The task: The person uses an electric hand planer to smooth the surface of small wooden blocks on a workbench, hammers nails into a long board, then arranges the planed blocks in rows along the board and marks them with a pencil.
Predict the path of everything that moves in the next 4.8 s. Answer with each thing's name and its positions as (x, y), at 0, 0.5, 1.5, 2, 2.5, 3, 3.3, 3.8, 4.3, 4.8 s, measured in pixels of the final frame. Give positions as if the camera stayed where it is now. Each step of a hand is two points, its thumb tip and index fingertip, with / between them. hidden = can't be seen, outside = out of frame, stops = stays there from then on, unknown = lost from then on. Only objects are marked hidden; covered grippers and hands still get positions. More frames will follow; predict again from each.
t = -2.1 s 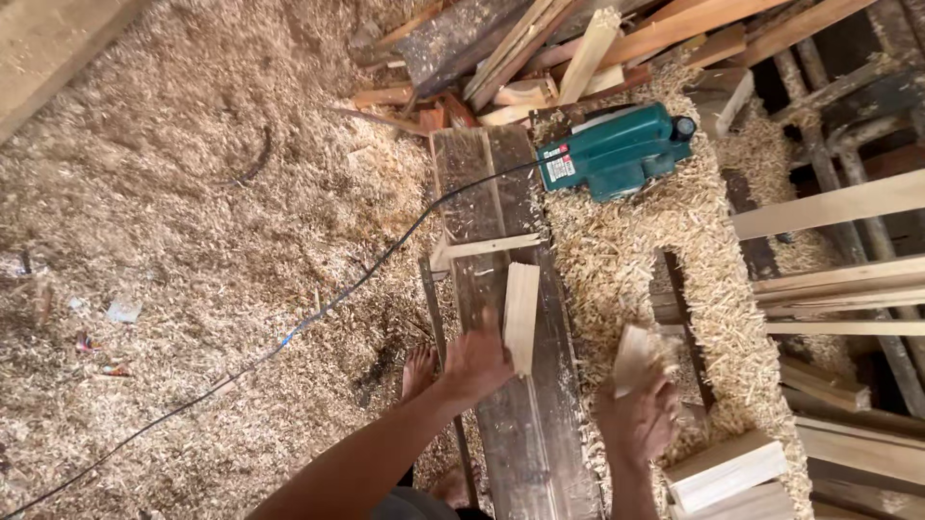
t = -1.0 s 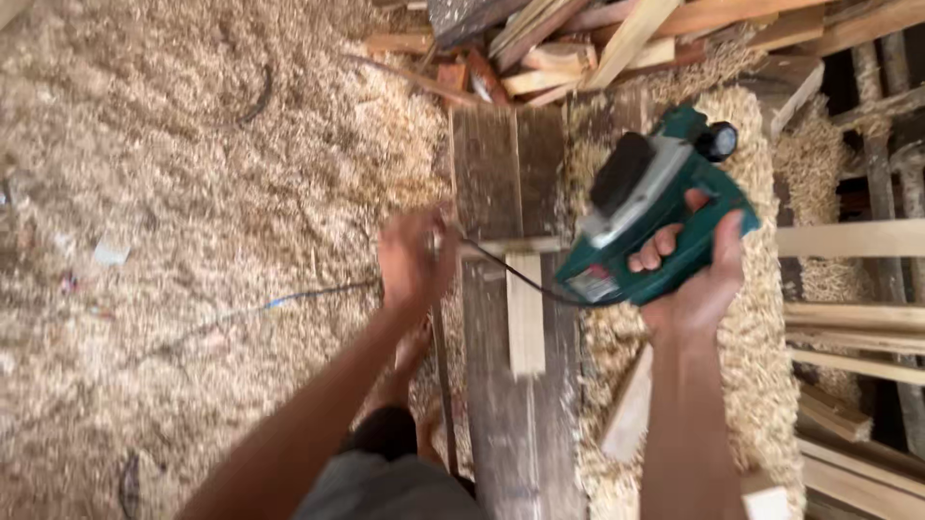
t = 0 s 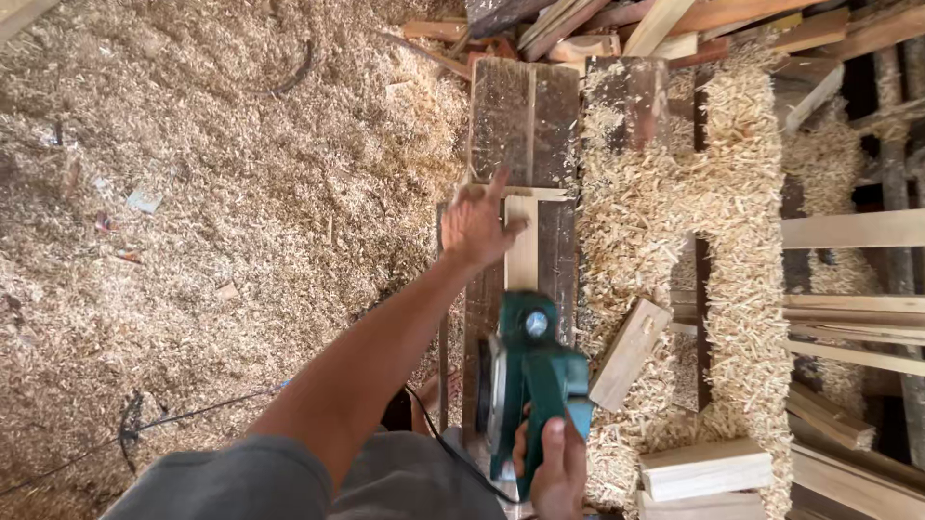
green electric hand planer: (535, 390) (521, 266) (536, 328) (533, 170) (589, 439) (592, 452) (595, 449) (602, 432) (602, 420) (604, 441)
small pale wooden block: (522, 246) (522, 246) (522, 246) (522, 246) (527, 283) (529, 279) (540, 270) (682, 266) (707, 274) (707, 274)
small pale wooden block: (629, 355) (629, 355) (629, 355) (629, 355) (629, 355) (629, 355) (629, 355) (629, 355) (629, 355) (675, 301)
left hand: (533, 230)/(502, 158) (480, 157)/(443, 110) (523, 202)/(478, 135) (440, 175)/(432, 163) (546, 280)/(509, 228) (519, 254)/(528, 232) (544, 245)/(544, 232) (652, 293)/(663, 248) (665, 366)/(675, 324) (675, 284)/(715, 236)
right hand: (561, 416)/(528, 411) (556, 289)/(522, 298) (569, 350)/(536, 354) (580, 150)/(542, 172) (607, 390)/(575, 416) (606, 393)/(577, 416) (603, 391)/(577, 417) (601, 397)/(580, 411) (599, 380)/(593, 397) (597, 397)/(585, 408)

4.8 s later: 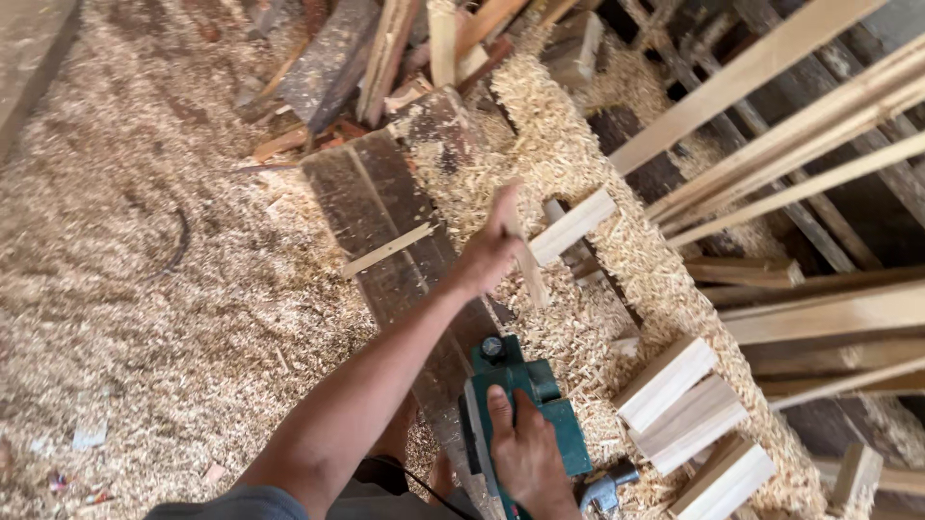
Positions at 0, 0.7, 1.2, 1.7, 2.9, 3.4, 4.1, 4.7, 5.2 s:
green electric hand planer: (520, 422) (535, 373) (509, 370) (434, 291) (410, 259) (486, 321) (507, 363) stops
small pale wooden block: (571, 227) (571, 227) (571, 227) (571, 227) (571, 227) (571, 227) (573, 208) (579, 251) (701, 502)
small pale wooden block: (523, 253) (424, 277) (418, 279) (418, 279) (418, 279) (418, 279) (475, 232) (557, 255) (671, 477)
left hand: (521, 237)/(523, 178) (433, 285)/(381, 251) (408, 229)/(356, 194) (341, 212)/(290, 187) (326, 220)/(273, 207) (410, 257)/(366, 245) (467, 206)/(479, 196) (548, 227)/(582, 239) (677, 448)/(681, 412)
right hand: (495, 382)/(506, 398) (553, 336)/(528, 360) (532, 361)/(505, 376) (446, 275)/(431, 302) (419, 239)/(407, 266) (501, 289)/(475, 304) (544, 210)/(580, 215) (554, 280)/(584, 282) (658, 519)/outside

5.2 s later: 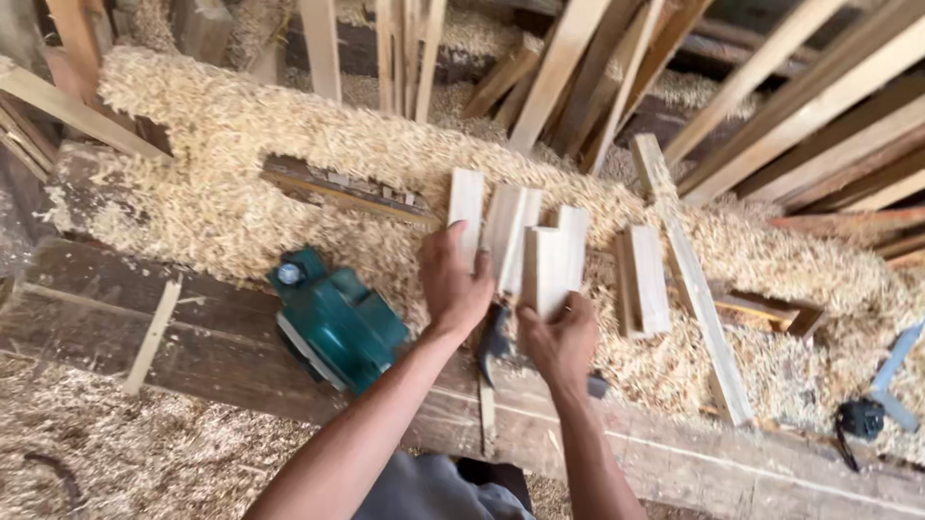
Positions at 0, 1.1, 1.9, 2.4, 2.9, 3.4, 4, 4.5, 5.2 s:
green electric hand planer: (340, 324) (340, 324) (340, 324) (337, 293) (355, 287) (321, 325) (147, 296) (298, 320) (119, 285)
small pale wooden block: (545, 270) (379, 168) (310, 149) (302, 143) stops
small pale wooden block: (529, 270) (370, 177) hidden hidden hidden hidden hidden hidden hidden
small pale wooden block: (464, 214) (464, 214) (463, 194) (214, 277) (205, 296) stops
left hand: (487, 252)/(469, 224) (375, 181)/(342, 153) (285, 142)/(265, 116) (214, 238)/(141, 283) (211, 298)/(132, 304) (163, 289)/(42, 308) (89, 351)/(23, 376) (153, 292)/(54, 316) (94, 362)/(81, 360)
right hand: (524, 311)/(548, 311) (377, 219)/(393, 203) (434, 219)/(473, 201) (304, 286)/(323, 257) (344, 261)/(341, 286) (321, 316)/(325, 341) (108, 274)/(148, 304) (303, 308)/(308, 335) (92, 254)/(129, 288)

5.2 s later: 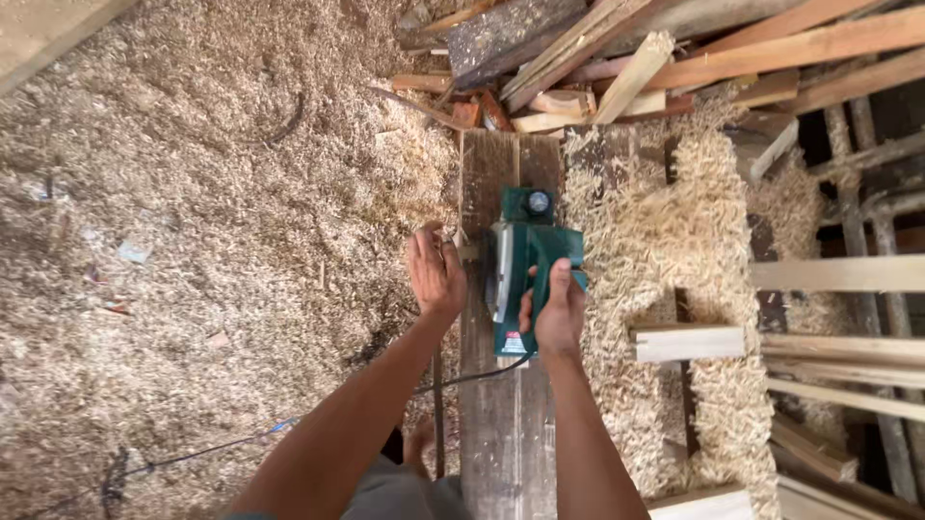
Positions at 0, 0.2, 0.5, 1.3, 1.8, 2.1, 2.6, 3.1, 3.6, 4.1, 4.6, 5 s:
green electric hand planer: (535, 272) (557, 380) (588, 456) (584, 470) (584, 470) (589, 451) (574, 449) (527, 365) (528, 327) (528, 332) (561, 425) (570, 481)
small pale wooden block: (514, 299) (514, 299) (555, 324) (702, 358) (698, 350) stops
small pale wooden block: (701, 507) (701, 507) (701, 507) outside (654, 371) (535, 310) (516, 314) (514, 281) (514, 281) (514, 281) (514, 281) (671, 364)
left hand: (445, 243)/(440, 225) (503, 283)/(477, 270) (564, 329)/(556, 297) (686, 389)/(718, 327) (684, 375)/(669, 360) (550, 324)/(511, 271) (539, 286)/(476, 253) (497, 240)/(453, 195) (473, 241)/(438, 204) (466, 244)/(432, 206) (517, 315)/(486, 286) (660, 356)/(661, 318)
right hand: (569, 262)/(532, 276) (605, 386)/(566, 371) (618, 465)/(588, 443) (678, 510)/outside (680, 461)/(690, 447) (627, 465)/(624, 452) (610, 476)/(573, 459) (559, 381)/(526, 383) (571, 331)/(535, 334) (564, 342)/(531, 350) (598, 436)/(560, 421) outside

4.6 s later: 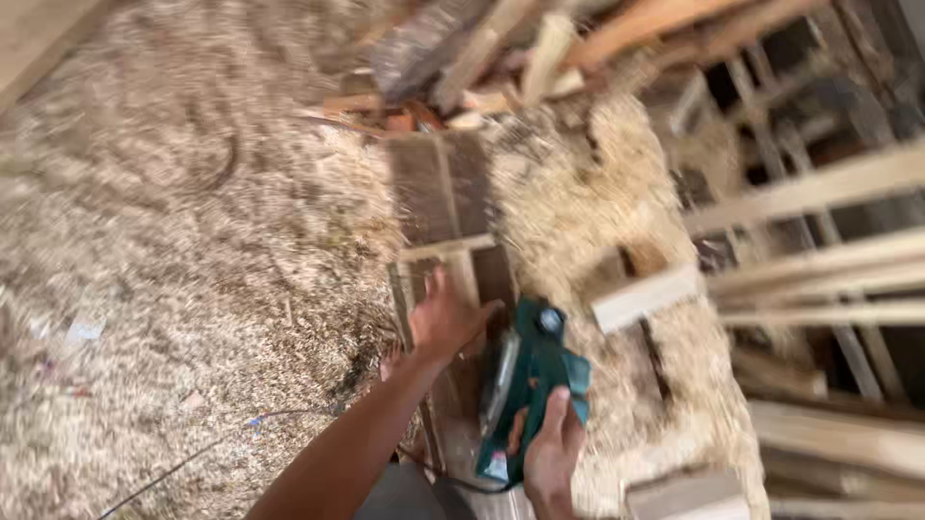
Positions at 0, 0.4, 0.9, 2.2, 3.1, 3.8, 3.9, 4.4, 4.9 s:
green electric hand planer: (532, 393) (553, 446) (553, 446) (506, 408) (487, 300) (477, 285) (472, 259) (553, 439) (548, 465)
small pale wooden block: (462, 282) (617, 311) (673, 307) (645, 293) stops
small pale wooden block: (688, 498) (688, 498) (706, 511) (467, 284) hidden hidden hidden (477, 295) (685, 350)
left hand: (472, 299)/(438, 278) (609, 308)/(605, 272) (646, 329)/(656, 268) (463, 256)/(402, 218) (394, 240)/(364, 228) (398, 240)/(368, 221) (394, 249)/(377, 238) (505, 316)/(462, 268) (655, 391)/(671, 332)
right hand: (562, 393)/(528, 388) (658, 483)/(656, 475) (667, 493)/outside (538, 429)/(507, 431) (514, 286)/(482, 303) (501, 272)/(476, 296) (491, 238)/(467, 262) (579, 441)/(546, 431) (677, 501)/(698, 506)

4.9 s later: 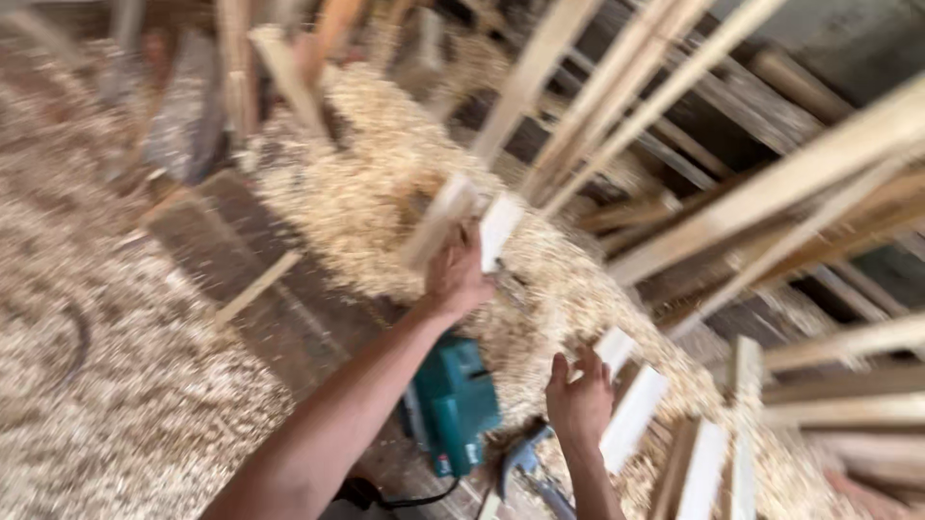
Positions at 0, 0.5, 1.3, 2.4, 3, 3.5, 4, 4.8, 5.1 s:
green electric hand planer: (451, 407) (451, 407) (448, 367) (251, 269) (272, 305) (387, 360) (459, 412) (468, 407) (468, 407)
small pale wooden block: (496, 234) (469, 252) (472, 237) (472, 237) (472, 237) (472, 237) (472, 237) hidden hidden
small pale wooden block: (608, 355) (600, 338) (310, 304) hidden hidden (296, 302) (482, 274) (486, 234) (478, 241)
small pale wooden block: (632, 417) (632, 417) (632, 417) (632, 417) (632, 417) (632, 417) (632, 417) (630, 382) (518, 337)
left hand: (489, 283)/(472, 228) (523, 281)/(505, 252) (316, 289)/(253, 301) (167, 293)/(119, 302) (186, 295)/(126, 295) (294, 304)/(256, 309) (478, 286)/(470, 259) (477, 267)/(479, 230) (543, 329)/(529, 272)
right hand: (558, 359)/(582, 351) (566, 347)/(619, 329) (455, 362)/(441, 367) (255, 241)/(255, 273) (281, 280)/(286, 313) (409, 346)/(391, 356) (500, 389)/(493, 393) (603, 393)/(641, 383) (534, 348)/(531, 326)

